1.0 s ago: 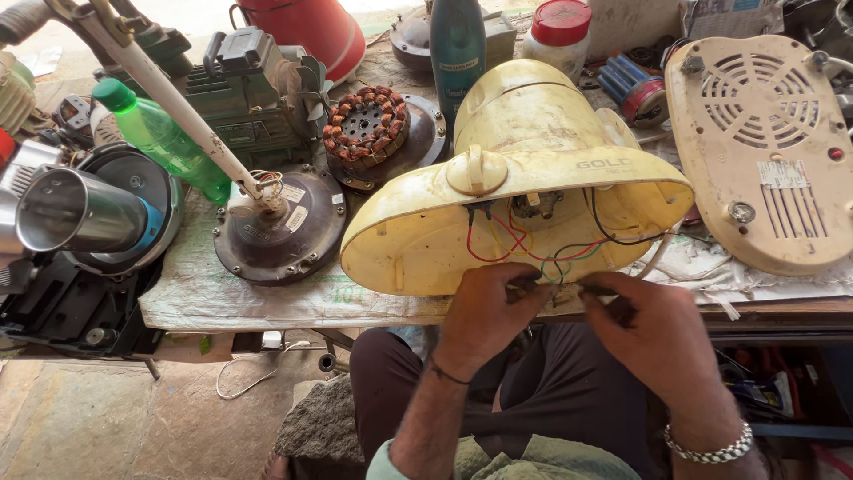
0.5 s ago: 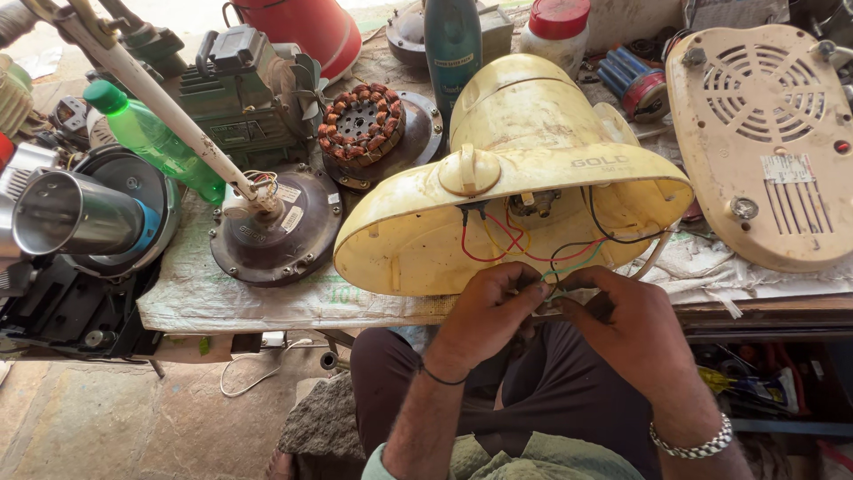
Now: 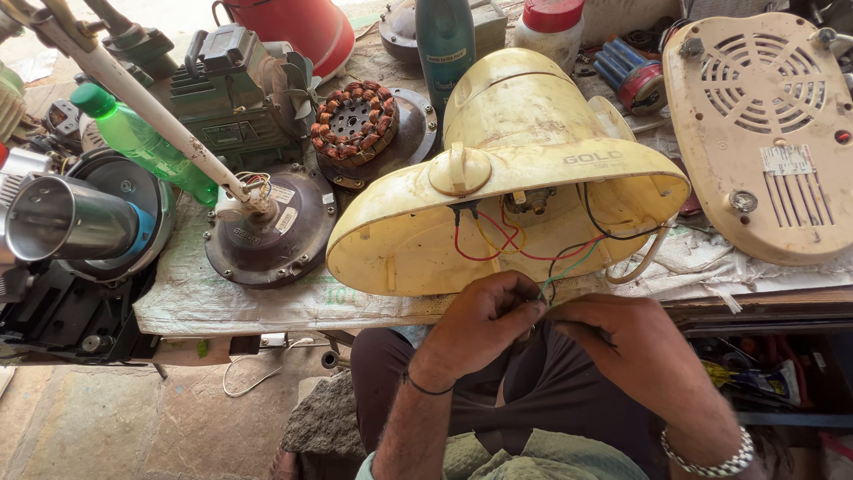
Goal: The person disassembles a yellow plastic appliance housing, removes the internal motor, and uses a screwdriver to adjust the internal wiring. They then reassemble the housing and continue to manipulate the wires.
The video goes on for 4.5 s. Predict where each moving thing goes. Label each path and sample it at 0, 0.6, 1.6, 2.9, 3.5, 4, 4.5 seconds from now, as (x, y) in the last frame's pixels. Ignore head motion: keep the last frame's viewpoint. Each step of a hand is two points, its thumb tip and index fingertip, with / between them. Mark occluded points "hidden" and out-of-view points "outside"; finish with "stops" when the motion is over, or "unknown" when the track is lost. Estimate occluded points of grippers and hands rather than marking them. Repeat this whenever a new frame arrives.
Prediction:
thin black wire: (552, 277) (583, 286) (569, 280) (608, 235) hidden hidden hidden
thin green wire: (565, 269) (540, 272) (539, 259) hidden hidden hidden hidden
left hand: (539, 306)/(540, 305) (499, 306)/(491, 318) (596, 348)/(608, 328) (585, 249)/(600, 225) (572, 222)/(587, 198) (566, 244)/(591, 218) (560, 242)/(582, 213)
right hand: (567, 333)/(557, 313) (675, 317)/(674, 288) (647, 301)/(671, 278) (622, 246)/(620, 227) (600, 219)/(622, 195) (622, 224)/(598, 220) (602, 225)/(597, 218)

